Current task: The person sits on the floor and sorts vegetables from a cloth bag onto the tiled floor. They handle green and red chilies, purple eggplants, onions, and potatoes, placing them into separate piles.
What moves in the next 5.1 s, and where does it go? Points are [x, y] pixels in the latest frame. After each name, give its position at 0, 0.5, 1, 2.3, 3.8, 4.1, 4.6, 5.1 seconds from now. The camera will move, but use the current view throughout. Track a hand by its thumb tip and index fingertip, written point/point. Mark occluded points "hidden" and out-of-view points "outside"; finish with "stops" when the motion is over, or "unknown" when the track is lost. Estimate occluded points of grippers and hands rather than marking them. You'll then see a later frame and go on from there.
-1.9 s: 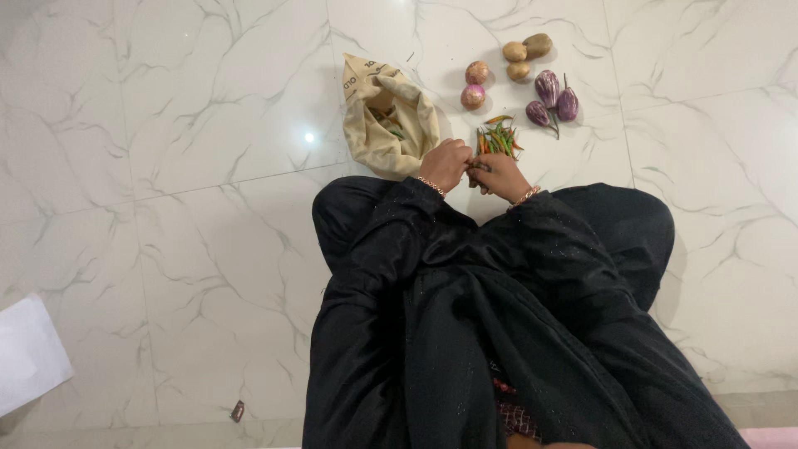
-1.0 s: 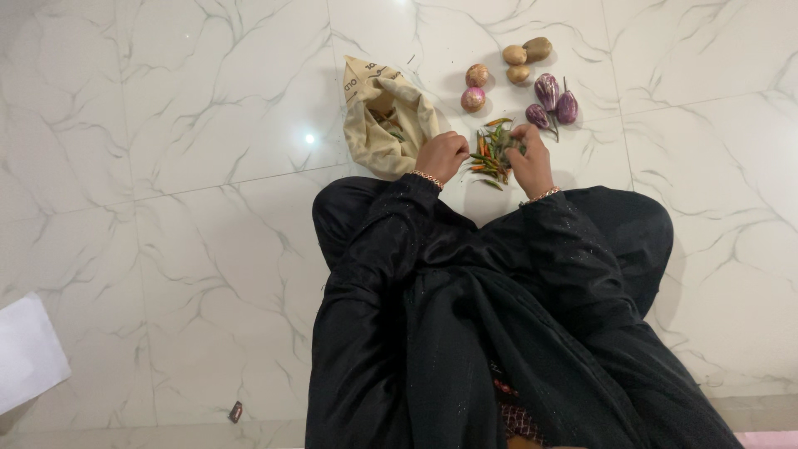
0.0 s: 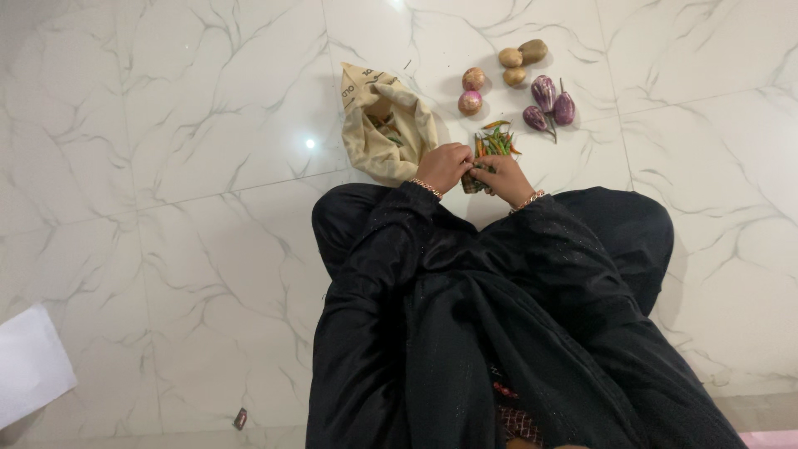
small green checkered cloth: [475, 181] [477, 179] [548, 146] [591, 150] [568, 142] [530, 157] [488, 161] [492, 162]
orange-red chili: hidden hidden hidden hidden hidden [471, 170] [479, 153] hidden
left hand: [470, 165]/[467, 162] [467, 158]/[460, 154] [475, 158]/[468, 157] [408, 145]/[410, 138] [410, 128]/[414, 128] [454, 168]/[458, 170] [477, 154]/[480, 158] [491, 180]/[495, 173]
right hand: [473, 173]/[469, 169] [477, 169]/[478, 165] [552, 139]/[552, 130] [586, 143]/[593, 137] [572, 151]/[577, 130] [538, 163]/[531, 151] [494, 167]/[491, 155] [504, 159]/[497, 148]

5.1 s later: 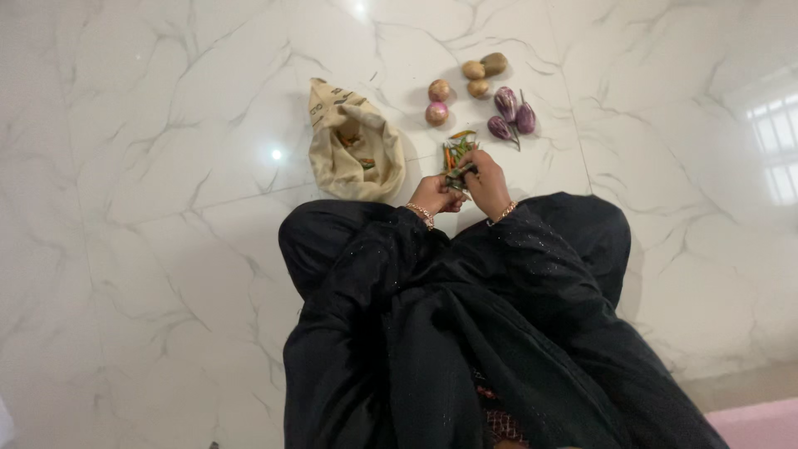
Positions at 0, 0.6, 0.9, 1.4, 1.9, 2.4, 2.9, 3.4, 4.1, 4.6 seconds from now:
left hand: [459, 192]/[462, 185] [449, 183]/[456, 182] [444, 182]/[452, 181] [451, 175]/[459, 174] [455, 185]/[461, 185] [448, 183]/[454, 180] [448, 181]/[454, 174] [449, 179]/[455, 176] [446, 178]/[450, 175] [448, 177]/[443, 172]
right hand: [470, 173]/[463, 162] [466, 173]/[470, 162] [457, 182]/[457, 171] [465, 181]/[463, 169] [466, 176]/[466, 168] [468, 173]/[464, 162] [469, 165]/[469, 153] [460, 175]/[457, 163] [459, 166]/[456, 168] [454, 177]/[455, 170]

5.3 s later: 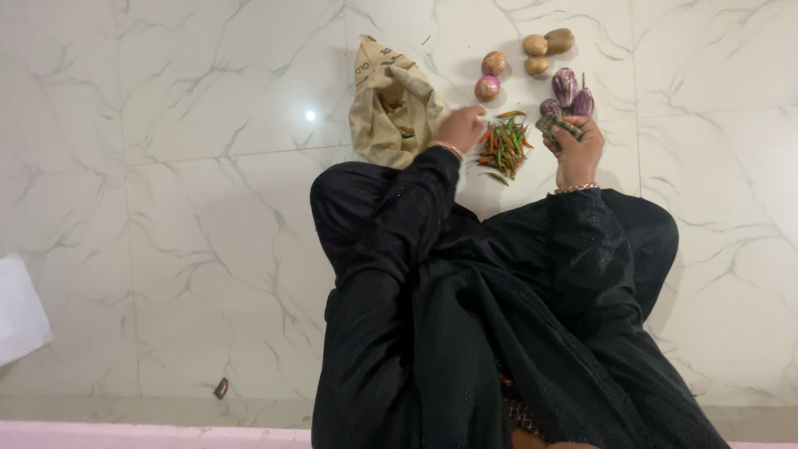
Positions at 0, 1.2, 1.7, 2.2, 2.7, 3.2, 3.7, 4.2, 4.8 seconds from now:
small green checkered cloth: [557, 127] [533, 134] [506, 148] [501, 157] [501, 166] [492, 177] [502, 154] [541, 125] [532, 125]
small dark red chili: hidden hidden [483, 143] [490, 148] [490, 157] [491, 151] [499, 133] hidden hidden
left hand: [480, 120]/[481, 114] [404, 97]/[399, 93] [476, 137]/[478, 134] [486, 151]/[488, 147] [486, 167]/[483, 161] [485, 159]/[485, 154] [496, 138]/[487, 136] [493, 126]/[488, 117] [408, 127]/[399, 116]
right hand: [556, 127]/[564, 122] [537, 131]/[540, 122] [517, 150]/[521, 142] [497, 163]/[503, 156] [495, 167]/[496, 158] [496, 162]/[483, 155] [507, 144]/[503, 156] [549, 125]/[540, 124] [539, 130]/[538, 118]

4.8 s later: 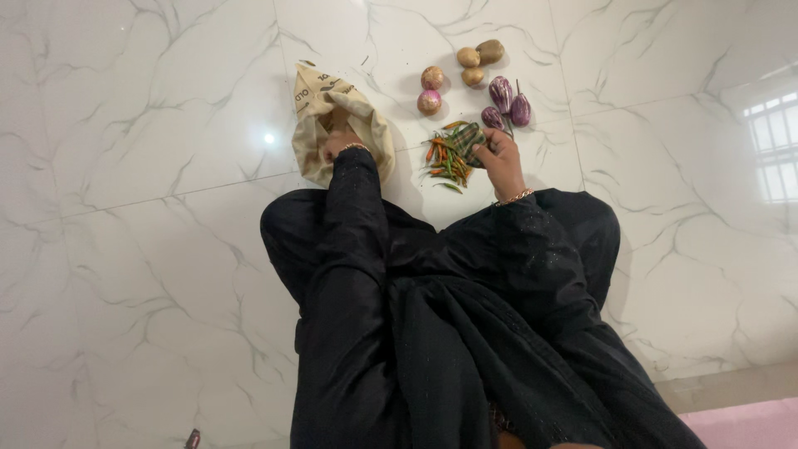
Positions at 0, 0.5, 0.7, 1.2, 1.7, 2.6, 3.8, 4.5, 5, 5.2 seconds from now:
small green checkered cloth: [468, 142] [466, 142] [465, 142] [466, 142] [447, 169] [445, 182] [470, 161] [467, 157] [447, 175] [439, 184]
left hand: [353, 150]/[344, 140] [364, 125]/[365, 125] [364, 126]/[365, 126] [358, 113]/[355, 110] [425, 168]/[426, 164] [436, 175]/[430, 176] [355, 138]/[353, 127] [352, 128]/[350, 129] [414, 186]/[408, 180] [430, 187]/[427, 180]
right hand: [475, 146]/[472, 135] [473, 146]/[470, 135] [473, 146]/[471, 136] [471, 146]/[470, 135] [455, 169]/[446, 159] [442, 176]/[440, 171] [472, 153]/[471, 145] [474, 159]/[468, 139] [457, 168]/[444, 160] [450, 170]/[430, 170]

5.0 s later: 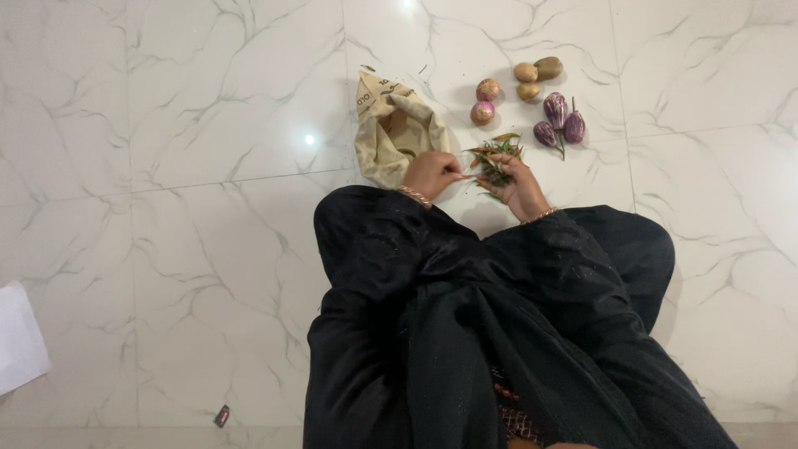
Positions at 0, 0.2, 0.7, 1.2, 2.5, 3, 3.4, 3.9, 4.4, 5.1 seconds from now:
small green checkered cloth: [495, 171] [486, 179] [504, 163] [525, 166] [515, 159] [495, 168] [487, 175] [490, 179] [506, 173] [494, 185]
green chili: hidden hidden hidden hidden hidden [467, 154] [480, 162] [481, 166] [481, 158] [483, 173]
left hand: [462, 179]/[457, 173] [477, 181]/[474, 175] [476, 173]/[469, 169] [470, 142]/[461, 140] [410, 131]/[407, 127] [458, 155]/[458, 149] [474, 166]/[473, 161] [473, 171]/[471, 168] [467, 157]/[463, 158] [481, 180]/[480, 175]
right hand: [505, 165]/[493, 157] [499, 165]/[479, 164] [507, 168]/[508, 161] [528, 159]/[528, 152] [531, 152]/[518, 147] [516, 156]/[493, 155] [496, 166]/[485, 164] [491, 172]/[490, 168] [502, 167]/[503, 161] [498, 168]/[484, 169]

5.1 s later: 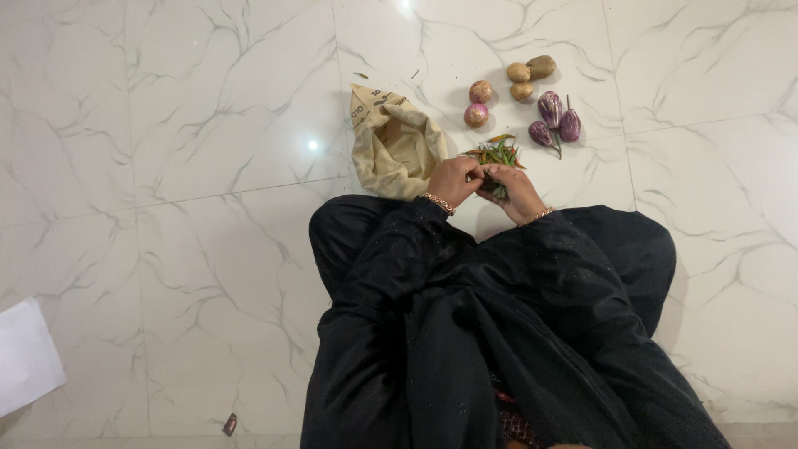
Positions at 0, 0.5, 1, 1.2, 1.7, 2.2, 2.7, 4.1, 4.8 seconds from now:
small green checkered cloth: [493, 186] [494, 185] [521, 179] [526, 175] [520, 179] [517, 175] [512, 170] [510, 176] [499, 181]
left hand: [479, 182]/[478, 177] [479, 179]/[479, 174] [474, 162]/[469, 159] [484, 174]/[485, 153] [423, 151]/[421, 147] [427, 155]/[423, 148] [434, 162]/[427, 132] [387, 124]/[387, 124] [396, 138]/[397, 137]
right hand: [496, 169]/[482, 170] [489, 183]/[489, 175] [518, 165]/[524, 158] [524, 161]/[531, 154] [517, 163]/[522, 157] [514, 162]/[518, 156] [510, 163]/[512, 157] [510, 166]/[512, 160] [497, 173]/[495, 164]

